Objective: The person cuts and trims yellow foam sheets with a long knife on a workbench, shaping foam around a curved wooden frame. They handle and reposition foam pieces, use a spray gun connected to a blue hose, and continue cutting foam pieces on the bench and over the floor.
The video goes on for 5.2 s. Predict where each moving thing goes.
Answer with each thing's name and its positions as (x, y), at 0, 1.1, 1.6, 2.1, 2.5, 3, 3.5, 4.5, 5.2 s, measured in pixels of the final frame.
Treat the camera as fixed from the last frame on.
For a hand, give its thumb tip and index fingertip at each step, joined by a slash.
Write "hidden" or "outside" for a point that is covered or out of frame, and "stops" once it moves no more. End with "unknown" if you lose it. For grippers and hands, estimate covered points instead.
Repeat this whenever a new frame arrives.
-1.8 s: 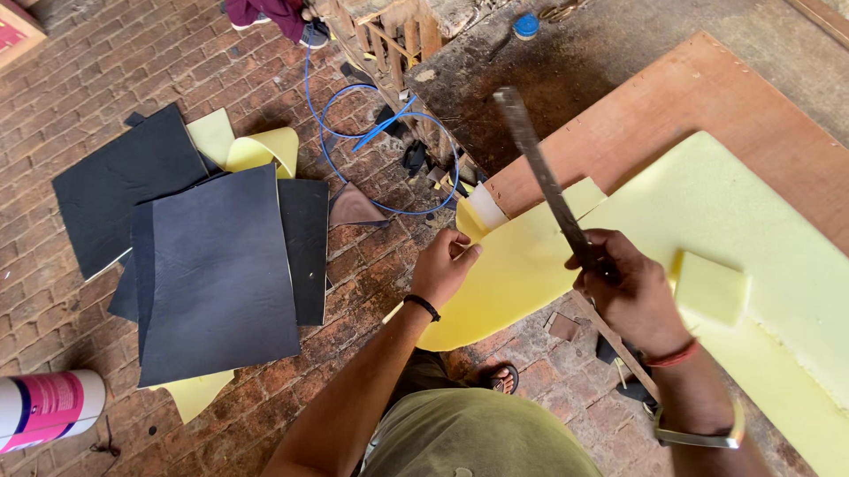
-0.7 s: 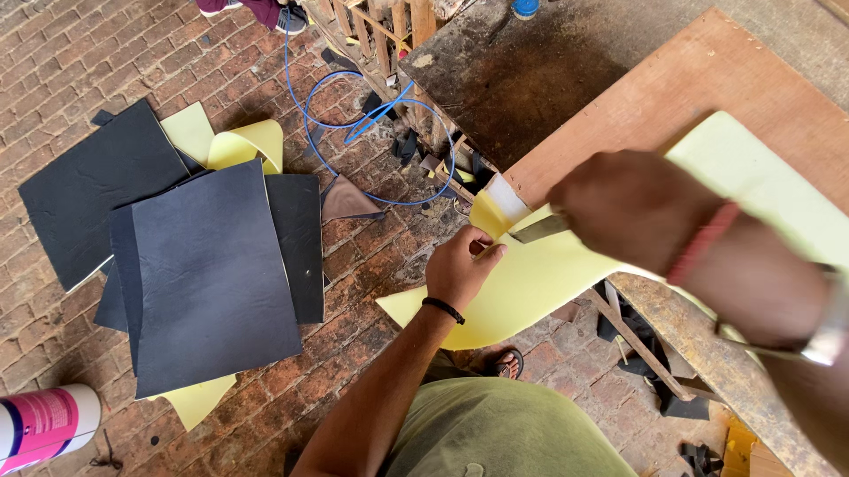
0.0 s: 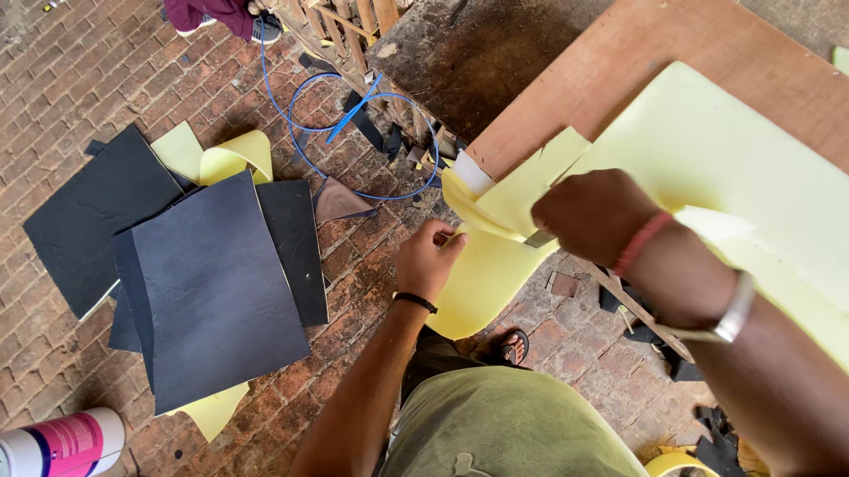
long metal knife blade: (541, 237) (594, 223) (590, 219) (571, 223) (549, 222) (515, 233) (501, 260) (637, 283) (649, 205)
tapered yellow foam offcut: (478, 285) (429, 342) stops
small triangular foam scrap: hidden hidden hidden (538, 256) (542, 256) (535, 265) (503, 289) hidden hidden
left hand: (462, 238)/(449, 232) (527, 274)/(556, 226) (532, 263)/(545, 254) (533, 266)/(545, 259) (524, 268)/(541, 260) (519, 277)/(533, 272) (490, 297)/(492, 290) (553, 280)/(563, 213) (565, 249)/(550, 180)
right hand: (562, 220)/(554, 220) (545, 253)/(538, 251) (529, 258)/(523, 251) (510, 262)/(505, 252) (502, 263)/(492, 256) (492, 258)/(501, 247) (492, 292)/(492, 279) (592, 329)/(590, 320) (609, 288)/(602, 282)

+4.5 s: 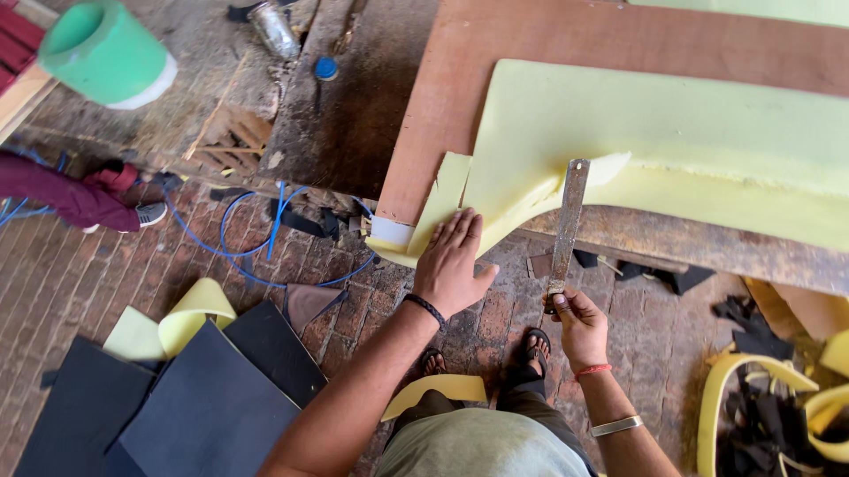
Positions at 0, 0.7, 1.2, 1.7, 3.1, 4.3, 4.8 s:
long metal knife blade: (568, 232) (537, 165) (561, 174) (525, 186) (449, 258) (444, 314) (429, 344)
narrow yellow foam strip: hidden hidden hidden hidden (454, 251) (445, 241) (433, 217)
left hand: (496, 268)/(472, 209) (492, 236)/(449, 187) (503, 209)/(467, 157) (453, 244)/(453, 214) (473, 189)/(464, 189) (443, 181)/(440, 181) (421, 155)/(423, 153)
right hand: (556, 291)/(551, 283) (547, 248)/(540, 247) (565, 257)/(559, 251) (510, 258)/(520, 240) (417, 331)/(434, 313) (415, 394)/(436, 377) (421, 432)/(434, 408)

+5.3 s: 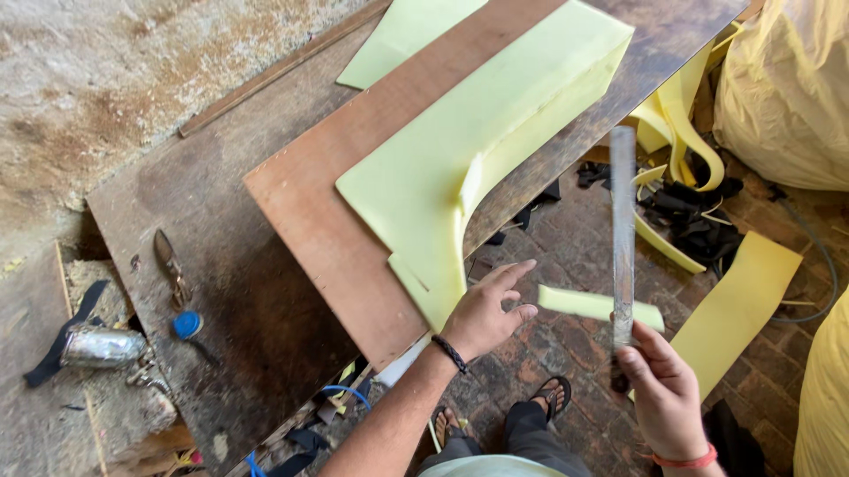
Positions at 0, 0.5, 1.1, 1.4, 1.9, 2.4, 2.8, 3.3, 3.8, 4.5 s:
long metal knife blade: (622, 252) (691, 242) (755, 225) (762, 171) (744, 90) (754, 27) outside outside (592, 3) (524, 45)
foam-covered curved wooden frame: (438, 146) (438, 146) (438, 146) (438, 146) (438, 146) (438, 146) (438, 146) (438, 146) (438, 146) (421, 141)
small square foam piece: (471, 183) (561, 188) (701, 241) (687, 205) (712, 159) (719, 110) (739, 76) (687, 121) (687, 121) hidden
narrow yellow foam strip: (597, 306) (648, 379) (648, 379) (648, 379) hidden hidden hidden hidden hidden hidden
left hand: (520, 294)/(518, 262) (542, 223)/(539, 209) (669, 233)/(685, 230) (672, 201)/(677, 198) (704, 132)/(721, 131) (707, 58)/(710, 53) (681, 43)/(671, 35) (605, 45)/(562, 47) (585, 37)/(545, 41) (558, 46)/(513, 52)
right hand: (624, 353)/(620, 323) (692, 322)/(690, 311) (782, 311)/(763, 300) (781, 248)/(788, 241) (748, 147)/(756, 138) (758, 85)/(754, 83) (751, 20)/(759, 4) (648, 4)/outside (630, 27)/(629, 19) (555, 50)/(544, 33)

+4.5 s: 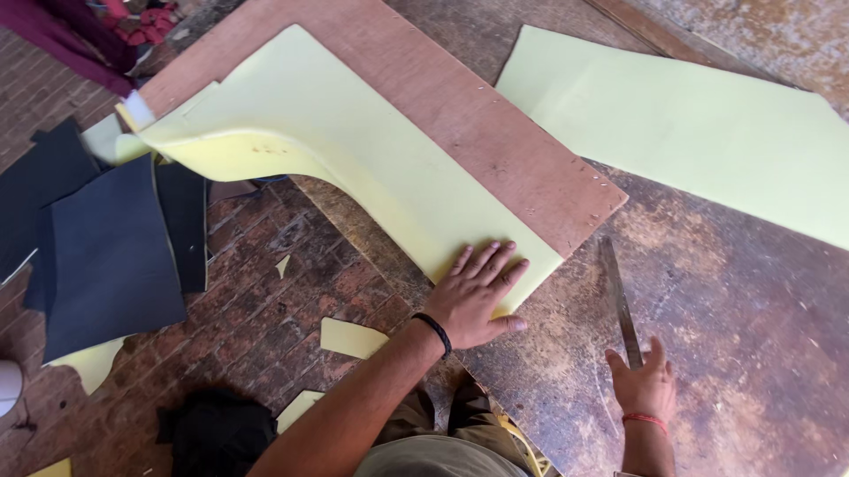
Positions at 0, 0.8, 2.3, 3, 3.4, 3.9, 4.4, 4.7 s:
long metal knife blade: (621, 302) (594, 252) hidden hidden hidden hidden hidden hidden
foam-covered curved wooden frame: (371, 152) (372, 181) (93, 286) (87, 303) (51, 307) (35, 318) (19, 324) outside
left hand: (522, 321)/(520, 259) (322, 295)/(347, 273) (35, 437)/(85, 381) outside/(6, 353) outside (42, 336)/(15, 344) (30, 348)/outside (30, 340)/outside
right hand: (615, 349)/(655, 337) (566, 260)/(554, 268) (65, 239)/(119, 240) (86, 222)/(90, 242) (86, 245)/(83, 265) (68, 248)/(99, 243) (49, 268)/(69, 265) (31, 270)/(39, 264)

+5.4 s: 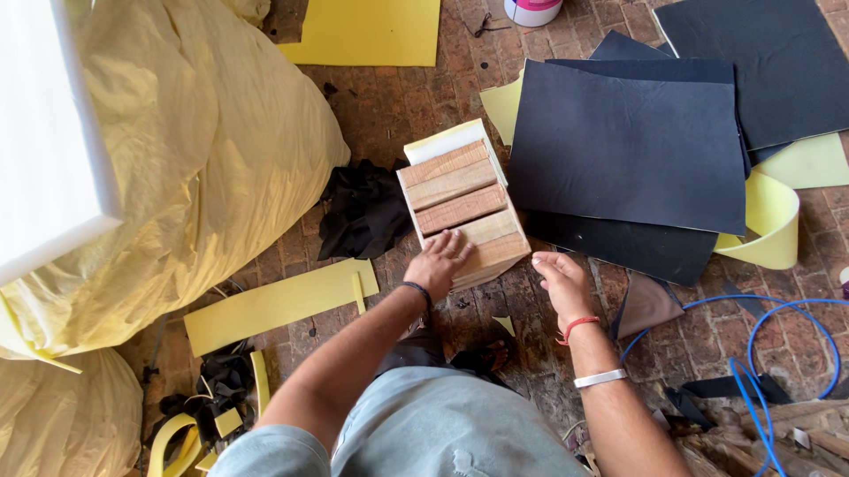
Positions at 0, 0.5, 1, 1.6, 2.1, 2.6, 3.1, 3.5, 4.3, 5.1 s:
foam-covered curved wooden frame: (460, 205) (446, 215) (447, 222) (416, 221) stops
metal glue spray gun: hidden hidden hidden outside outside outside outside outside outside (543, 86)
blue air hose: (749, 397) (749, 397) (749, 397) (749, 397) (749, 397) (749, 397) outside (646, 463) (576, 363) (523, 306)
left hand: (446, 268)/(478, 238) (415, 285)/(444, 254) (448, 303)/(459, 269) (638, 417)/(625, 397) outside outside outside outside outside (494, 352)/(476, 361)
right hand: (535, 257)/(532, 254) (520, 264)/(518, 261) (553, 328)/(547, 328) outside outside outside outside outside outside (529, 160)/(522, 146)

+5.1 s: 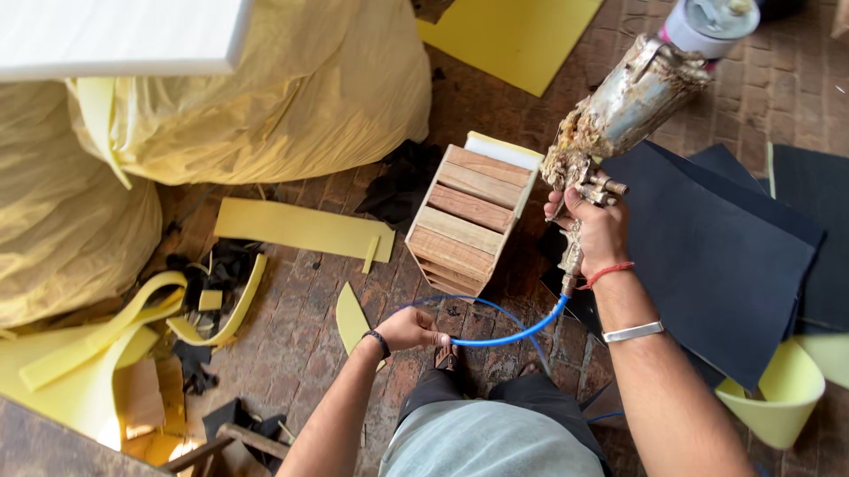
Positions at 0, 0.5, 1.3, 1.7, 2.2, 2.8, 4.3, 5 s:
metal glue spray gun: (610, 126) (537, 112) (571, 69) (615, 91) (596, 141) (595, 101) (540, 93) (495, 131)
blue air hose: (504, 339) (540, 336) (552, 311) (585, 327) (604, 366) (593, 333) (593, 313) (588, 324)
left hand: (453, 345)/(435, 346) (492, 329)/(469, 330) (520, 302)/(498, 304) (547, 313)/(523, 309) (554, 341)/(529, 327) (545, 326)/(520, 317) (538, 323)/(512, 314) (529, 339)/(502, 327)
right hand: (569, 189)/(569, 175) (530, 174)/(528, 175) (556, 134)/(553, 131) (599, 154)/(595, 148) (595, 205)/(589, 201) (589, 170)/(585, 165) (551, 164)/(547, 162) (522, 200)/(514, 193)

